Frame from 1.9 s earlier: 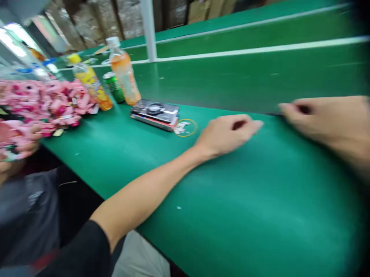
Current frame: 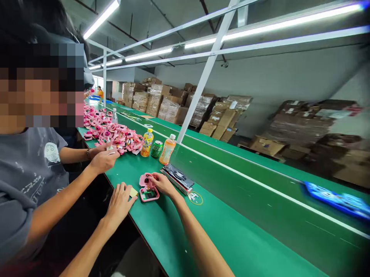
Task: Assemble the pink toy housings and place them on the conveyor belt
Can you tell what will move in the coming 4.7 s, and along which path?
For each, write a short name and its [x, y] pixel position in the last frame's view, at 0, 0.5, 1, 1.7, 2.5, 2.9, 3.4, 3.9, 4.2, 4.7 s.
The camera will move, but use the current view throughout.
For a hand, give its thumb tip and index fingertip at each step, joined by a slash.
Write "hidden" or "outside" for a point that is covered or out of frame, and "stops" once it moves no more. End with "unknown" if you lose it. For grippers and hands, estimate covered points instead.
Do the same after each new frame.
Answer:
pink toy camera housing: [149, 189] [215, 274] outside outside [199, 271] outside [195, 271] [198, 273] [199, 270] [198, 263]
yellow adhesive backing paper: [133, 192] [193, 238] [189, 240] hidden hidden hidden hidden hidden hidden hidden
left hand: [134, 195]/[133, 190] [198, 245]/[196, 234] [196, 245]/[198, 250] [195, 238]/[199, 231] [192, 240]/[190, 224] [199, 267]/[213, 242] [187, 251]/[198, 242] [186, 254]/[189, 263] outside/[198, 266] outside/[197, 273]
right hand: [146, 175]/[148, 181] [222, 252]/[221, 245] [195, 239]/[193, 246] [201, 246]/[188, 242] unknown

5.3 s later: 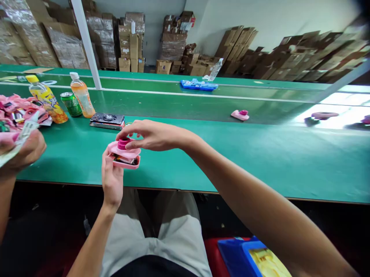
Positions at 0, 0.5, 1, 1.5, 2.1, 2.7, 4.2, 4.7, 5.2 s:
pink toy camera housing: [125, 153] [125, 146] [136, 140] [147, 132] [177, 99] [190, 94] stops
left hand: [106, 155]/[115, 143] [112, 144]/[125, 139] [117, 150]/[117, 148] [132, 152]/[133, 149] [146, 155]/[141, 151] [163, 166]/[161, 161] unknown
right hand: [125, 146]/[119, 145] [130, 147]/[138, 149] [149, 156]/[138, 158] [147, 157]/[148, 154] [174, 111]/[179, 107] [149, 123]/[155, 130] [159, 129]/[159, 127] stops

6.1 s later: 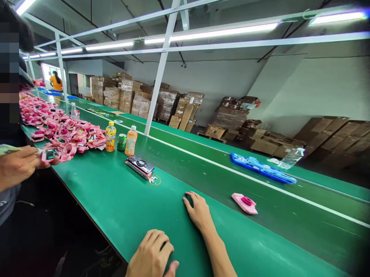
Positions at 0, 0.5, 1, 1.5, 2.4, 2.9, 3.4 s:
pink toy camera housing: hidden hidden hidden hidden hidden [109, 181] [138, 210]
left hand: [178, 261]/[172, 255] [172, 258]/[175, 255] [167, 270]/[167, 254] [169, 272]/[171, 260] [178, 262]/[175, 256] [98, 187]/[97, 183] [123, 202]/[122, 206]
right hand: [185, 199]/[184, 195] [184, 198]/[183, 194] [183, 199]/[185, 195] [187, 200]/[186, 198] [185, 194]/[183, 194] [127, 186]/[130, 182] [146, 197]/[144, 200]

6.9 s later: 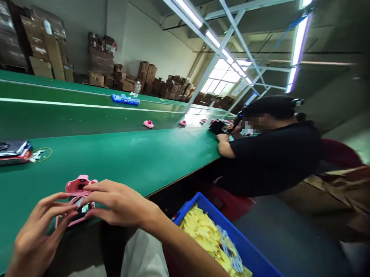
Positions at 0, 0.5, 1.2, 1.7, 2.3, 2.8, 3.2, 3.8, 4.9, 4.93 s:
pink toy camera housing: [78, 200] [75, 202] [78, 198] [76, 202] [53, 203] [53, 184] [67, 180] [87, 169] [93, 182] [93, 182]
right hand: [92, 210]/[85, 204] [77, 202]/[71, 202] [86, 213]/[81, 213] [88, 189]/[93, 188] [36, 193]/[62, 187] [30, 190]/[21, 191] [54, 177]/[48, 172] [91, 169]/[87, 169] [91, 179]/[91, 175] [91, 180]/[91, 176]

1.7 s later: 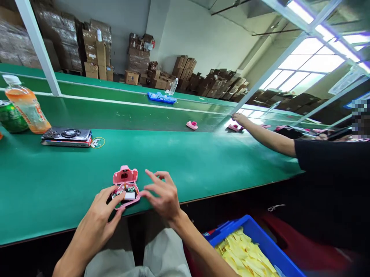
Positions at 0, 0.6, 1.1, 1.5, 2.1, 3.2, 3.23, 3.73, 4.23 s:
pink toy camera housing: [125, 189] [124, 212] hidden hidden [189, 177] [201, 209] [197, 206] [201, 206] [189, 183]
left hand: [121, 204]/[127, 193] [107, 192]/[103, 176] [106, 165]/[118, 154] [115, 162]/[126, 156] [130, 158]/[136, 149] [147, 176]/[144, 156] [147, 176]/[143, 157] [145, 185]/[143, 161] [140, 160]/[144, 152]
right hand: [138, 180]/[139, 180] [106, 174]/[121, 173] [113, 172]/[106, 171] [126, 165]/[121, 160] [144, 163]/[139, 162] [146, 173]/[143, 169] [146, 173]/[143, 170] [146, 176]/[146, 172] [160, 173]/[152, 170]

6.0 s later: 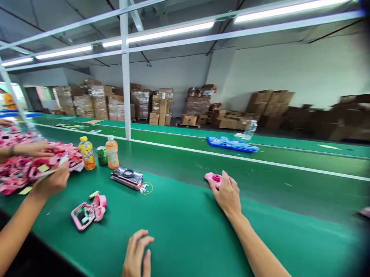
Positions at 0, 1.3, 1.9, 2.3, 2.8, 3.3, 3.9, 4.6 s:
pink toy camera housing: [214, 179] [230, 195] stops
pink toy camera housing: [89, 213] [181, 274] [180, 247] [175, 261] [164, 275] [167, 273] [166, 274] [171, 273]
yellow adhesive backing paper: [94, 195] hidden hidden [152, 243] outside hidden hidden hidden
right hand: [209, 182]/[220, 175] [160, 245]/[154, 239] [154, 248]/[152, 246] [153, 246]/[151, 248] outside unknown

